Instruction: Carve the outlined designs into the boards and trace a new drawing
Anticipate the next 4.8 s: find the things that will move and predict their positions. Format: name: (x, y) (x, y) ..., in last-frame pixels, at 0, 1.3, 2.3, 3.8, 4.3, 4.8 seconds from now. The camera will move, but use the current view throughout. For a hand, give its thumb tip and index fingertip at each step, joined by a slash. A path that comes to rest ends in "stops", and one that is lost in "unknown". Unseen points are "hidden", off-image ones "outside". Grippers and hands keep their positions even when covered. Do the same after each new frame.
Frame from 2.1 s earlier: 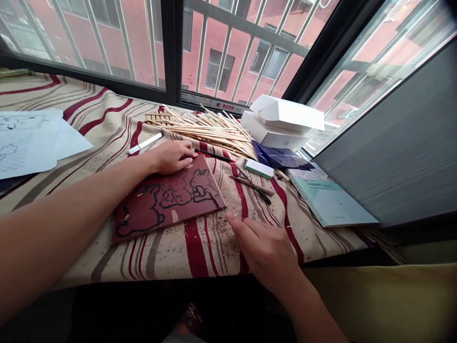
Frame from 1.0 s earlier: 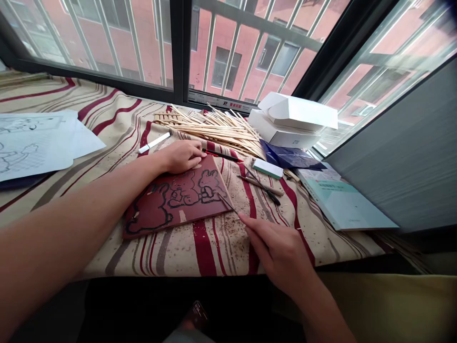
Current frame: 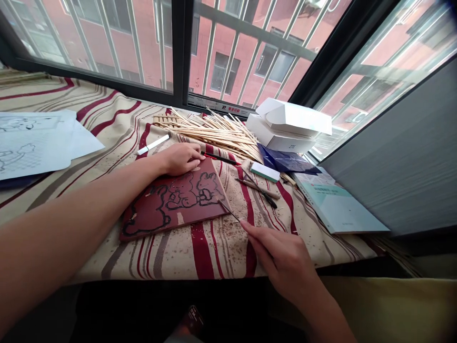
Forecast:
thin metal file with black handle: (232, 213) (232, 214) (235, 185) (254, 161) (270, 157) (268, 176)
white and green sanding block: (265, 171) (265, 171) hidden (262, 170) (284, 156) (220, 193)
right hand: (249, 230)/(236, 220) (246, 229)/(234, 217) (250, 179)/(243, 182) (262, 166)/(256, 161) (292, 163)/(283, 140) (236, 197)/(220, 186)

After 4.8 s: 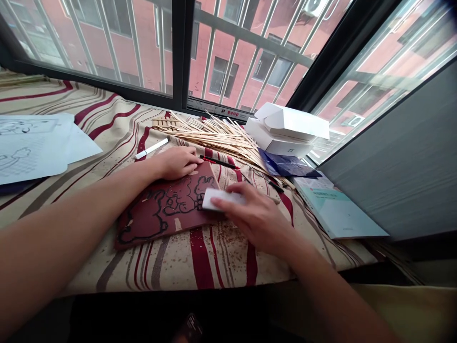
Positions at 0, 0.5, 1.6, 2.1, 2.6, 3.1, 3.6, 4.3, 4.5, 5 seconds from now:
white and green sanding block: (221, 200) (235, 189) (223, 197) (229, 194) (252, 179) (255, 175) stops
wooden-handled carving knife: (259, 194) (259, 194) (259, 194) (259, 194) (259, 194) (259, 194) (256, 192) (270, 175) (264, 168) (219, 163)
right hand: (238, 204)/(220, 193) (245, 198)/(226, 191) (244, 201)/(224, 193) (239, 210)/(222, 196) (255, 189)/(249, 173) (259, 171)/(254, 159) (258, 192)/(249, 184) (269, 182)/(269, 176) (269, 169)/(271, 165) (209, 134)/(211, 148)

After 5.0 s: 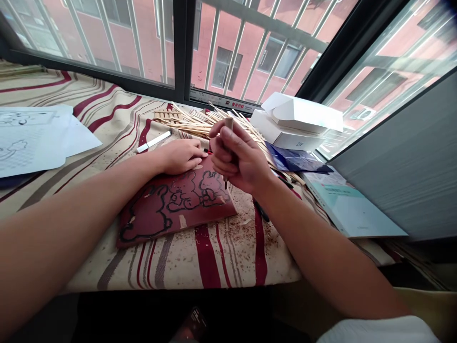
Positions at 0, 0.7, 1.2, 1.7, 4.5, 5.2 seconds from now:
wooden-handled carving knife: (227, 154) (227, 165) (223, 166) (248, 155) (210, 170) (228, 167)
left hand: (201, 160)/(200, 163) (207, 166)/(210, 166) (206, 163)/(208, 165) (206, 165)/(212, 163) (202, 161)/(202, 157) (207, 163)/(208, 162)
right hand: (216, 120)/(217, 137) (217, 135)/(226, 157) (202, 142)/(213, 158) (248, 116)/(255, 148) (179, 158)/(190, 173) (216, 129)/(224, 161)

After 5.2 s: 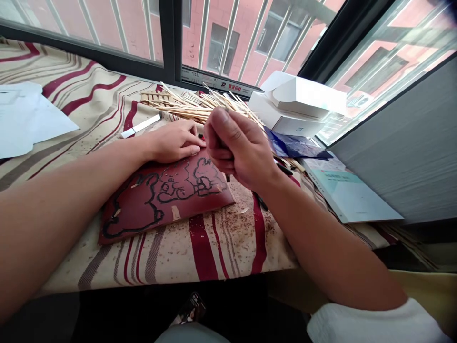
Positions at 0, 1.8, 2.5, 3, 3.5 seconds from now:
wooden-handled carving knife: (224, 148) (199, 158) (215, 149) (241, 144) (229, 148)
right hand: (207, 94)/(220, 141) (174, 130)/(197, 156) (191, 115)/(211, 147) (261, 70)/(244, 137) (236, 87)/(228, 141)

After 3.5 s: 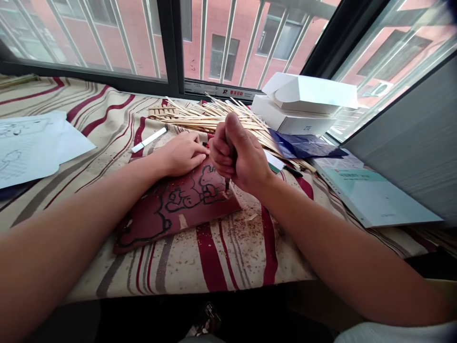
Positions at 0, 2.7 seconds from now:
wooden-handled carving knife: (228, 157) (204, 174)
right hand: (229, 101)/(228, 150) (175, 156)/(215, 179)

